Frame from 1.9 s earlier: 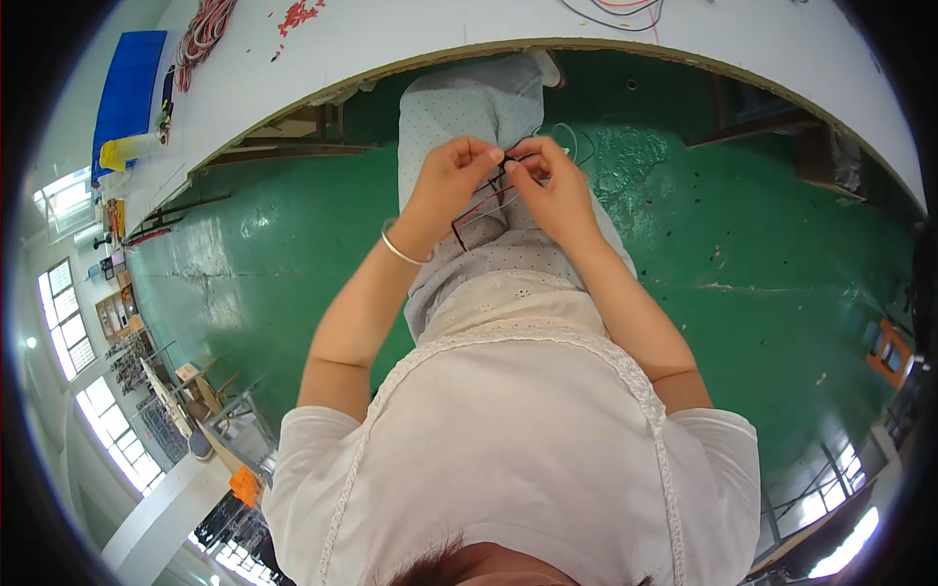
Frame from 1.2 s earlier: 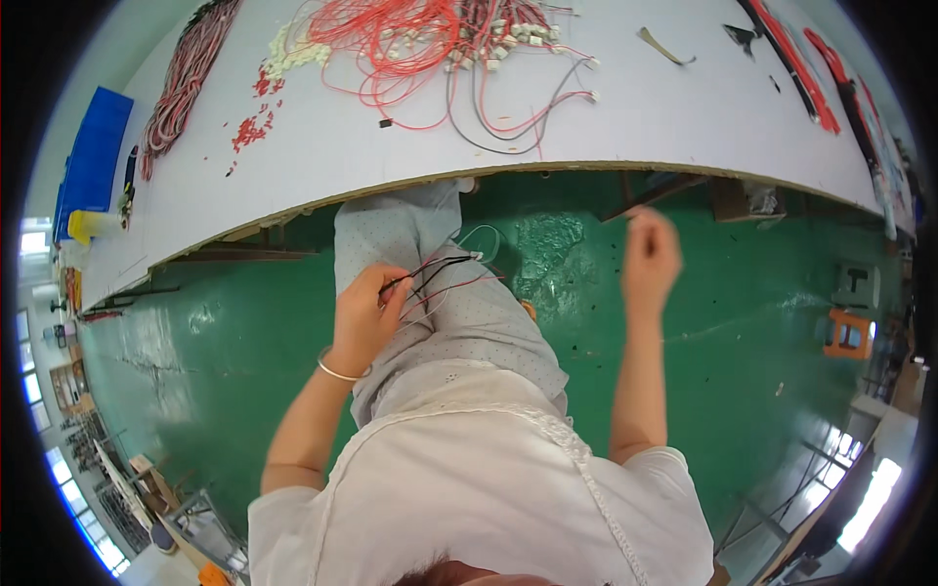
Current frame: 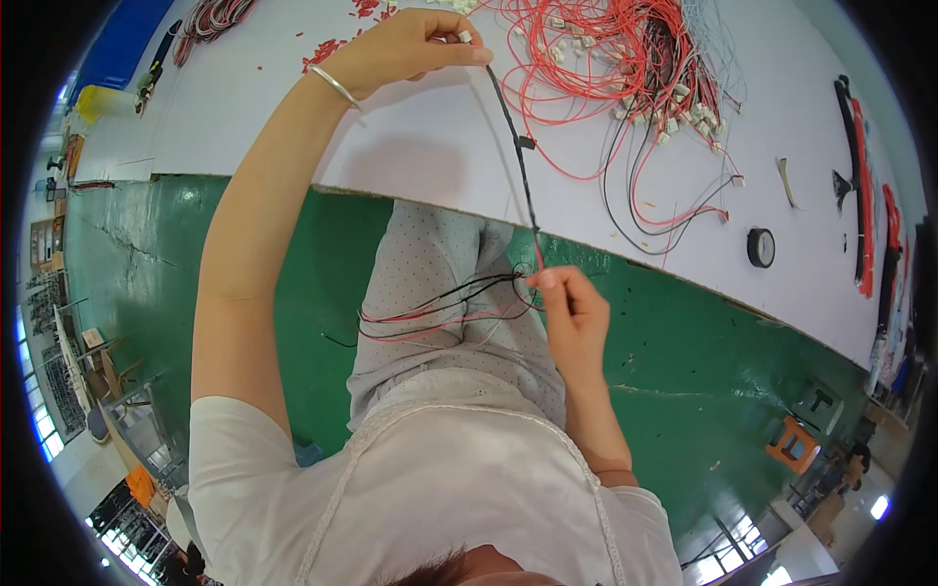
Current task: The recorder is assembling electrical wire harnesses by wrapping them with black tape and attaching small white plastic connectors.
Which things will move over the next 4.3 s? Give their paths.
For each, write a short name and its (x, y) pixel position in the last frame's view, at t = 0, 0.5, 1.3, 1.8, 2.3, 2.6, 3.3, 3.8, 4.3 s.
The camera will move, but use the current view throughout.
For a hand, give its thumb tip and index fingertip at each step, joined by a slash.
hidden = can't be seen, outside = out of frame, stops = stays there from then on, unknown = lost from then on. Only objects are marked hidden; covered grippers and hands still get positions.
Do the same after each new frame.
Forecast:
red, black and white wire harness: (523, 176) (510, 171) (632, 260) (625, 111) (348, 462) (403, 325) (464, 289) hidden hidden
red, black and white wire harness: (660, 229) (660, 229) (660, 229) (660, 229) (660, 229) (660, 229) (660, 229) (669, 241) (578, 330)
left hand: (485, 58)/(468, 65) (529, 60)/(516, 54) unknown
right hand: (545, 277)/(533, 286) (493, 269)/(488, 274) (718, 388)/(694, 384) unknown

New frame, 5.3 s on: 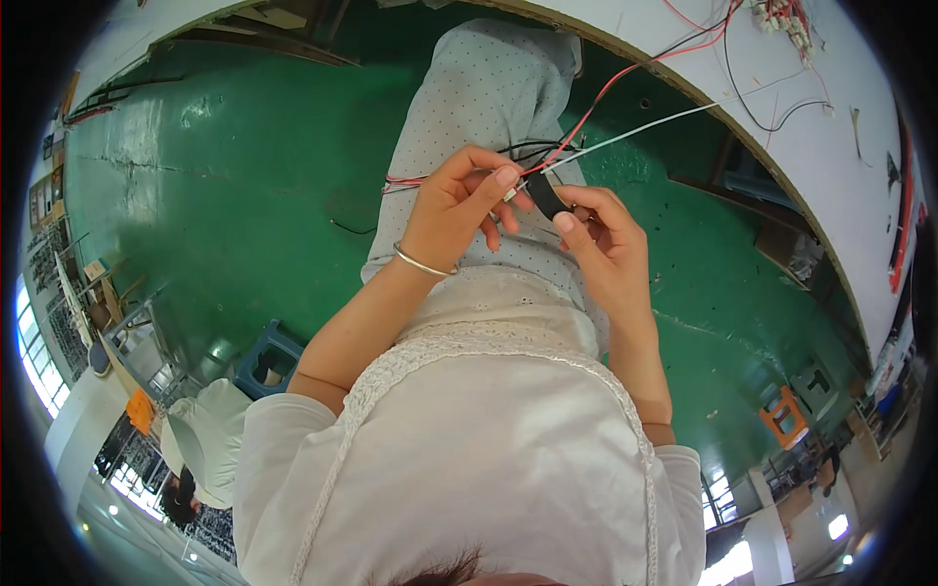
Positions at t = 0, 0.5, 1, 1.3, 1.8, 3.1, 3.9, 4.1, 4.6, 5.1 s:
black tape roll: (548, 196) (550, 195) (555, 194) (557, 190) (548, 190) (496, 151) (528, 177) (530, 169) (535, 85) (534, 87)
red, black and white wire harness: (564, 151) (564, 153) (568, 149) (572, 147) (572, 147) (635, 92) (559, 125) (554, 141) (564, 124) (552, 135)
left hand: (509, 174)/(513, 177) (517, 182)/(518, 175) (525, 192)/(525, 171) (534, 195)/(530, 171) (527, 181)/(524, 171) (479, 152)/(490, 168) (491, 135)/(498, 146) (510, 159)/(499, 148) (493, 140)/(507, 152) (502, 133)/(482, 158)
right hand: (559, 218)/(556, 194) (560, 213)/(557, 187) (564, 210)/(559, 186) (568, 207)/(564, 183) (559, 209)/(556, 186) (535, 135)/(525, 137) (566, 119)/(585, 148) (550, 114)/(574, 145) (551, 84)/(552, 102) (565, 126)/(566, 122)

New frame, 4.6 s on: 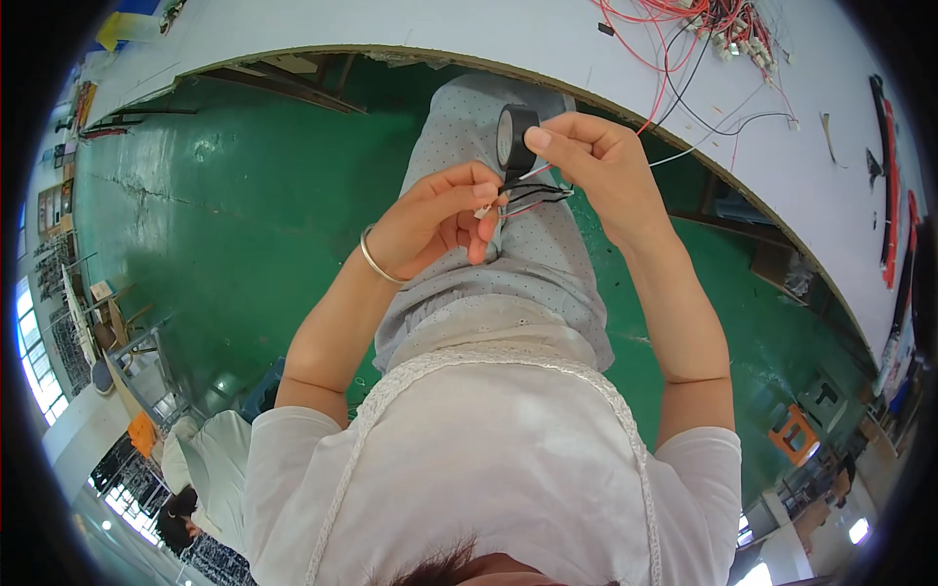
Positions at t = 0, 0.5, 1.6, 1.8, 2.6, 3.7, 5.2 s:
black tape roll: (517, 139) (516, 141) (538, 137) (542, 204) (549, 139) (574, 183) (594, 136)
red, black and white wire harness: (539, 171) (529, 180) (504, 175) (509, 214) (563, 167) (545, 208) (580, 174)
left hand: (485, 187)/(498, 197) (493, 181)/(477, 202) (485, 162)/(478, 201) (500, 196)/(520, 224) (539, 190)/(527, 181) (535, 172)/(539, 206) (547, 177)/(552, 198)
right hand: (531, 138)/(533, 152) (543, 173)/(545, 168) (572, 155)/(565, 176) (582, 215)/(576, 196) (556, 138)/(555, 163) (606, 208)/(621, 218) (610, 139)/(586, 154)

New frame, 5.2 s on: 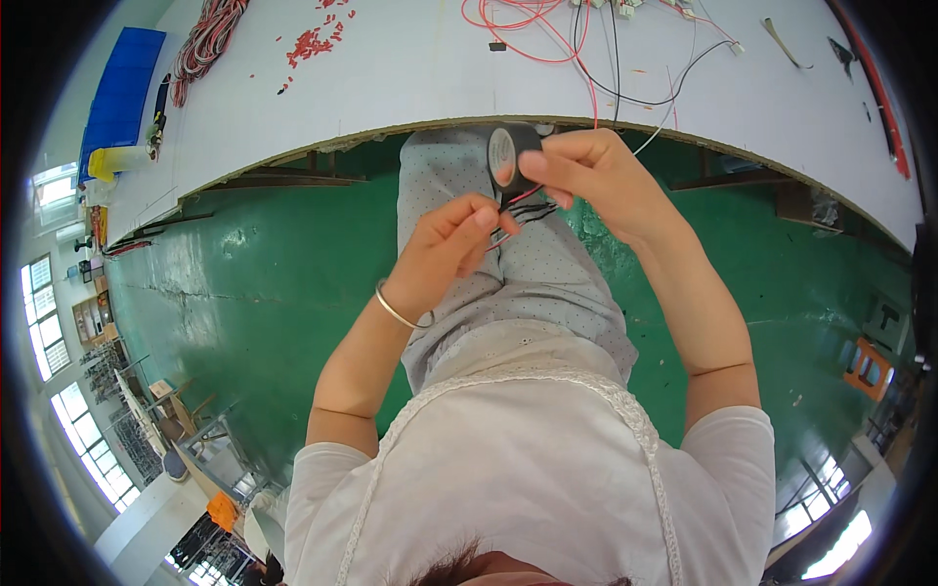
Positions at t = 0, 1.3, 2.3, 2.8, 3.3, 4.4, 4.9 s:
black tape roll: (514, 158) (520, 192) (534, 185) (546, 218) (551, 188) (566, 215) (557, 157)
red, black and white wire harness: (522, 196) (524, 215) (554, 209) (557, 201) (530, 221) (563, 196) (545, 201)
left hand: (490, 211)/(505, 227) (519, 236)/(498, 233) (541, 220)/(520, 226) (530, 224)/(519, 224) (513, 209)/(534, 226) (545, 212)/(541, 212) (529, 210)/(531, 223)
right hand: (527, 156)/(518, 176) (542, 184)/(577, 198) (533, 180)/(546, 193) (561, 181)/(585, 199) (585, 187)/(588, 206) (573, 170)/(595, 186) (582, 155)/(590, 192)

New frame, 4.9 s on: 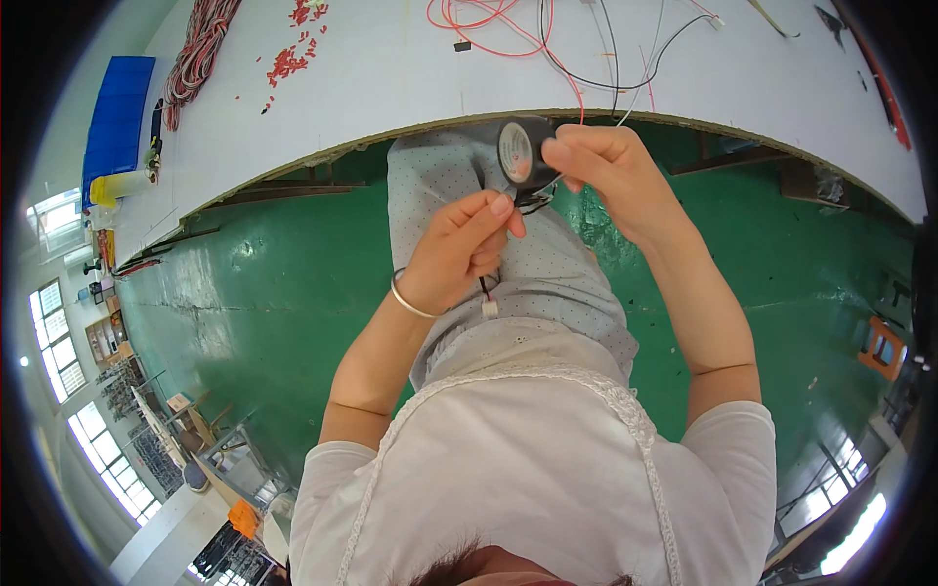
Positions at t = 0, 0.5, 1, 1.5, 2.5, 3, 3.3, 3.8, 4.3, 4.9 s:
black tape roll: (526, 152) (535, 196) (525, 223) (522, 159) (539, 280) (546, 283) (630, 200) (753, 61) stops
red, black and white wire harness: (520, 198) (515, 213) (529, 181) (533, 187) (541, 242) (536, 254) (537, 276) (407, 188) (459, 239) (514, 209)
left hand: (504, 209)/(508, 221) (532, 214)/(522, 210) (488, 193)/(497, 221) (519, 209)/(509, 208) (520, 265)/(515, 261) (518, 284)/(511, 282) (492, 296)/(484, 303) (367, 219)/(380, 237) (451, 268)/(460, 270) (332, 442)/(336, 455)
right hand: (550, 148)/(564, 185) (541, 184)/(572, 198) (559, 187)/(584, 199) (521, 157)/(549, 188) (530, 284)/(543, 264) (525, 280)/(534, 275) (603, 213)/(607, 212) (754, 62)/(757, 41) (501, 167)/(479, 197) (614, 67)/(599, 79)

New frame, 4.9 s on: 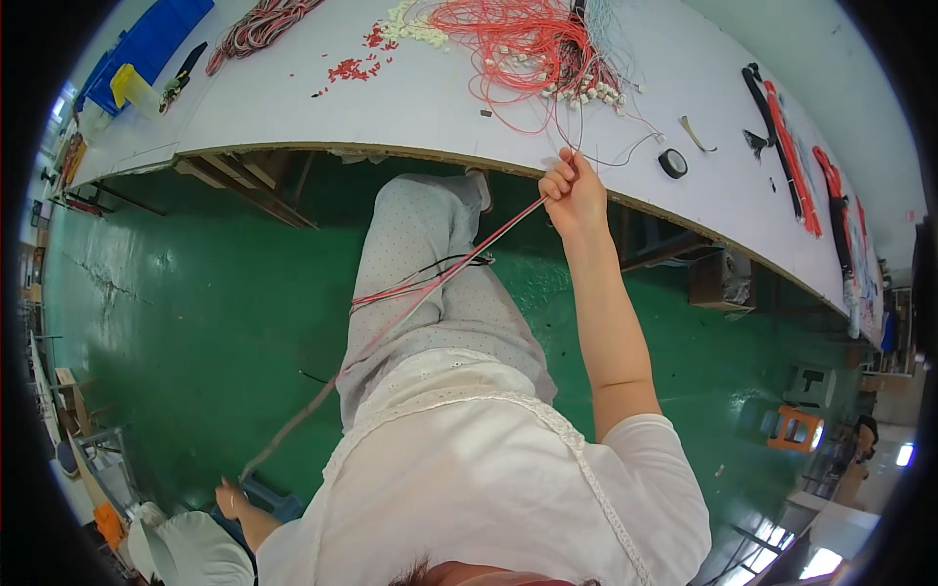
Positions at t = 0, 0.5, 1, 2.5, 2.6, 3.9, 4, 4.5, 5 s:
red, black and white wire harness: (476, 252) (504, 337) (547, 317) (504, 295) (476, 276) (427, 122) (447, 114) (474, 110) (485, 123)
small white plastic connector: hidden hidden hidden hidden hidden (444, 44) (444, 44) (458, 56) (454, 94)
left hand: (218, 458)/(218, 475) (439, 357)/(446, 351) (227, 242)/(276, 271) (461, 207)/(495, 231) (460, 210)/(494, 236) (380, 104)/(387, 87) (404, 85)/(412, 76) (452, 63)/(458, 57) (446, 98)/(453, 94)
right hand: (582, 159)/(571, 162) (598, 269)/(589, 288) (722, 252)/(722, 272) (592, 346)/(592, 357) (585, 330)/(584, 329) (430, 113)/(432, 118) (448, 108)/(449, 110) (476, 107)/(474, 108) (478, 117)/(480, 114)

